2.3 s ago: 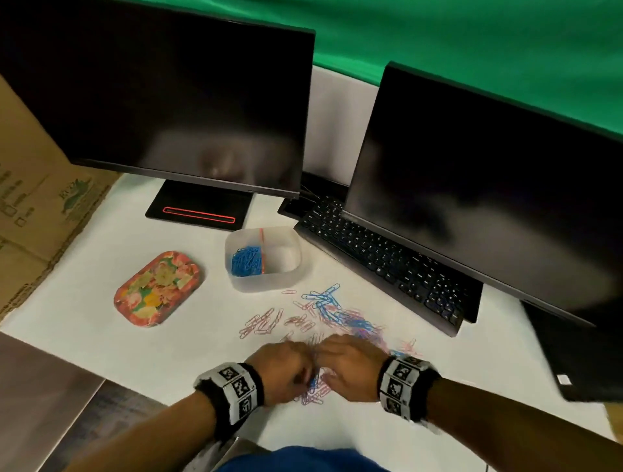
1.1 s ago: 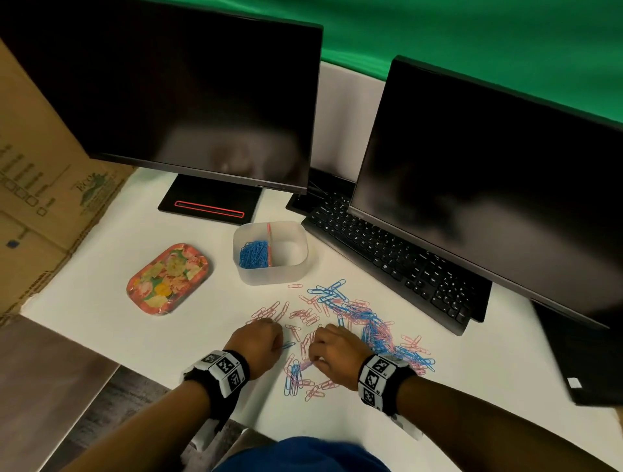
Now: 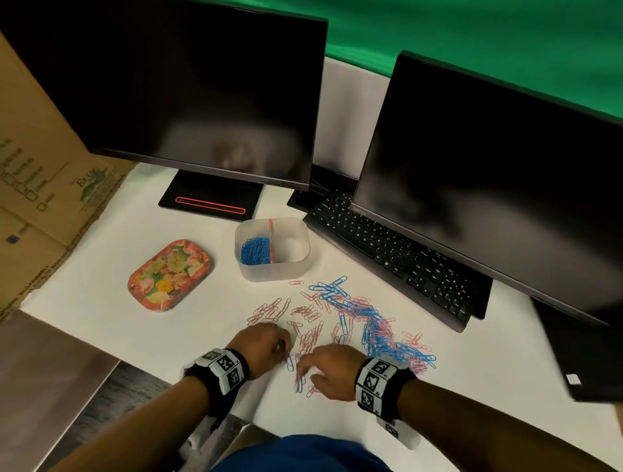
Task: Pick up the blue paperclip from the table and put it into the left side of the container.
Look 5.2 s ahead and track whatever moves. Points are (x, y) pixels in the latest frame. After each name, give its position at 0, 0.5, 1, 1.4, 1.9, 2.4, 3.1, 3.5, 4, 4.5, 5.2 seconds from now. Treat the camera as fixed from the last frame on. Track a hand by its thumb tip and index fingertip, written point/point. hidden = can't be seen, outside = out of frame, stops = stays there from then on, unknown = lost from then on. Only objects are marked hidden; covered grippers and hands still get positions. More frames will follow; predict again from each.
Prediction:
blue paperclip: (289, 362) (283, 347) (287, 354) (296, 334) (288, 315) hidden hidden hidden hidden hidden hidden
bunch of blue paperclips: hidden hidden hidden (330, 335) (336, 313) (356, 339) (355, 335) (299, 264) hidden hidden hidden
left hand: (282, 352)/(286, 353) (272, 321)/(274, 322) (282, 346)/(284, 345) (286, 335)/(290, 340) (290, 307)/(295, 314) (306, 334)/(317, 345) (308, 344)/(304, 345) (270, 263)/(268, 261) (258, 232)/(254, 241) (296, 255)/(303, 253) (318, 315)/(313, 315)
right hand: (314, 372)/(299, 372) (317, 359)/(330, 357) (329, 350)/(327, 358) (338, 337)/(334, 340) (338, 318)/(320, 307) (347, 322)/(336, 326) (346, 322)/(335, 325) (290, 251)/(284, 254) (273, 228)/(273, 234) (358, 278)/(347, 279) (360, 349)/(357, 351)

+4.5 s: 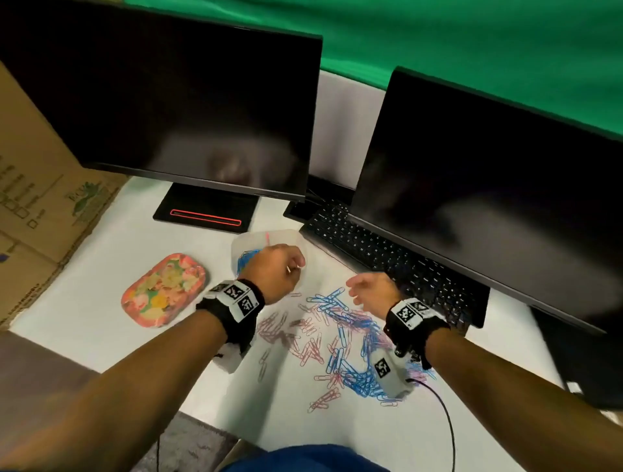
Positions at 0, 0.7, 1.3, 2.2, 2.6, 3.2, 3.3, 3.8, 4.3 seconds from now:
bunch of blue paperclips: hidden hidden hidden hidden hidden hidden (376, 343) (384, 337) (388, 358)
left hand: (294, 268)/(300, 266) (316, 328)/(312, 328) (320, 341)/(325, 345) (332, 353)/(337, 360) (322, 332)/(333, 326) (332, 337)/(341, 337) (329, 344)/(343, 341) (333, 339)/(350, 331) (330, 341)/(327, 334)
right hand: (356, 290)/(345, 291) (360, 362)/(357, 364) (361, 357)/(348, 354) (358, 363)/(354, 359) (360, 361)/(348, 351) (363, 351)/(353, 353) (368, 345)/(360, 346) (376, 325)/(375, 320) (374, 342)/(372, 341)

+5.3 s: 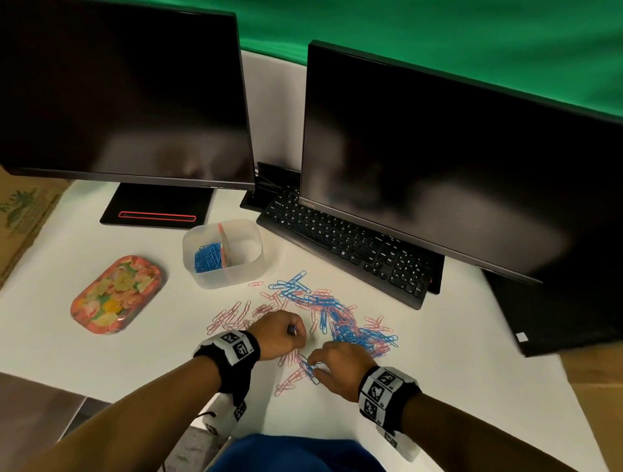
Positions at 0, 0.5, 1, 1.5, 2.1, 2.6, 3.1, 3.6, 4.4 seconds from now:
bunch of blue paperclips: (333, 345) (327, 351) hidden hidden (249, 266) hidden hidden hidden hidden
bunch of blue paperclips: (293, 330) (280, 321) (267, 312) (247, 306) (205, 257) hidden hidden hidden hidden
left hand: (302, 340)/(305, 342) (312, 364)/(311, 365) (281, 324)/(283, 318) (262, 307)/(267, 310) (202, 248)/(211, 246) (199, 233)/(203, 229) (275, 307)/(288, 287) (267, 337)/(288, 313) (270, 292)/(273, 287)
right hand: (315, 365)/(309, 357) (321, 349)/(323, 347) (311, 341)/(300, 333) (305, 339)/(299, 333) (238, 253)/(237, 256) (208, 229)/(204, 230) (315, 300)/(310, 283) (308, 328)/(302, 302) (305, 295)/(302, 281)

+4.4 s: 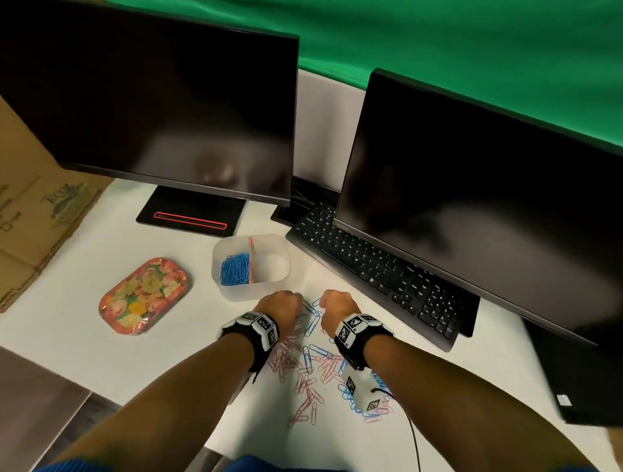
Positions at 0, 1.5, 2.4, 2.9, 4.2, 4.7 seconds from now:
bunch of blue paperclips: (311, 313) (316, 305) (276, 266) hidden hidden hidden
left hand: (293, 312)/(296, 307) (310, 310)/(310, 310) (256, 269)/(259, 259) (226, 255)/(230, 246) (301, 332)/(319, 321) (336, 340)/(345, 335)
right hand: (328, 320)/(325, 304) (329, 306)/(319, 303) (282, 275)/(280, 269) (260, 260)/(254, 260) (344, 329)/(340, 328) (396, 346)/(393, 338)

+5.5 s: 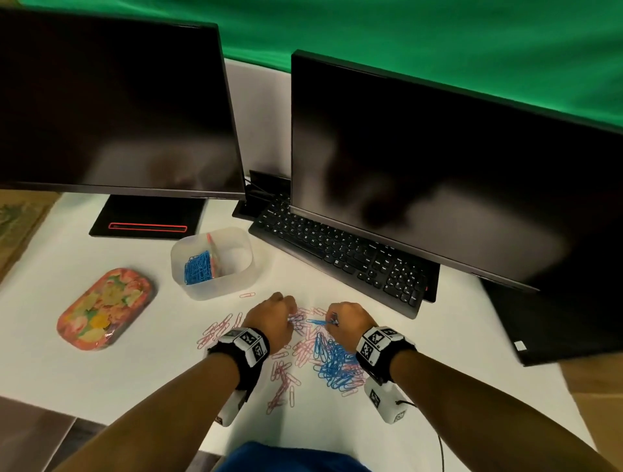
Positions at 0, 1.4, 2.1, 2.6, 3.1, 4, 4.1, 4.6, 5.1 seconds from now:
blue paperclip: (319, 322) (342, 302) (222, 267) hidden hidden hidden hidden hidden hidden
blue paperclip: hidden (282, 298) (187, 258) hidden hidden hidden hidden hidden hidden
bunch of blue paperclips: hidden hidden hidden hidden (291, 325) (291, 325) (291, 325) (285, 328) (301, 306)
left hand: (289, 319)/(294, 308) (276, 298)/(282, 302) (183, 259)/(191, 252) (186, 248)/(196, 245) (279, 320)/(286, 315) (258, 313)/(254, 307) (259, 315)/(255, 304) (261, 325)/(271, 317) (284, 325)/(283, 323)
right hand: (327, 323)/(327, 321) (332, 306)/(330, 312) (216, 254)/(208, 257) (231, 248)/(226, 250) (340, 322)/(335, 330) (302, 323)/(291, 313) (297, 322)/(285, 313) (289, 324)/(284, 325) (303, 310)/(302, 312)

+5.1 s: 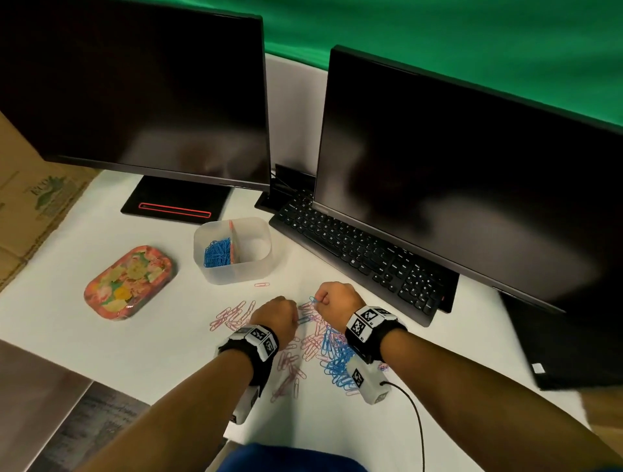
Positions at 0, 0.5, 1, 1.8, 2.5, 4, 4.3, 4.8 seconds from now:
bunch of blue paperclips: (313, 301) (305, 297) hidden hidden hidden (191, 252) hidden hidden
bunch of blue paperclips: hidden hidden hidden hidden (361, 322) (218, 245) hidden hidden
left hand: (295, 318)/(294, 315) (296, 307)/(304, 295) (311, 283)/(304, 298) (316, 337)/(327, 336) (310, 343)/(310, 342) (197, 230)/(202, 234) (211, 222)/(217, 222) (318, 334)/(325, 331)
right hand: (315, 305)/(314, 306) (310, 296)/(312, 293) (352, 315)/(351, 317) (344, 358)/(341, 361) (363, 327)/(365, 334) (224, 244)/(223, 242) (291, 257)/(280, 255) (374, 352)/(366, 350)

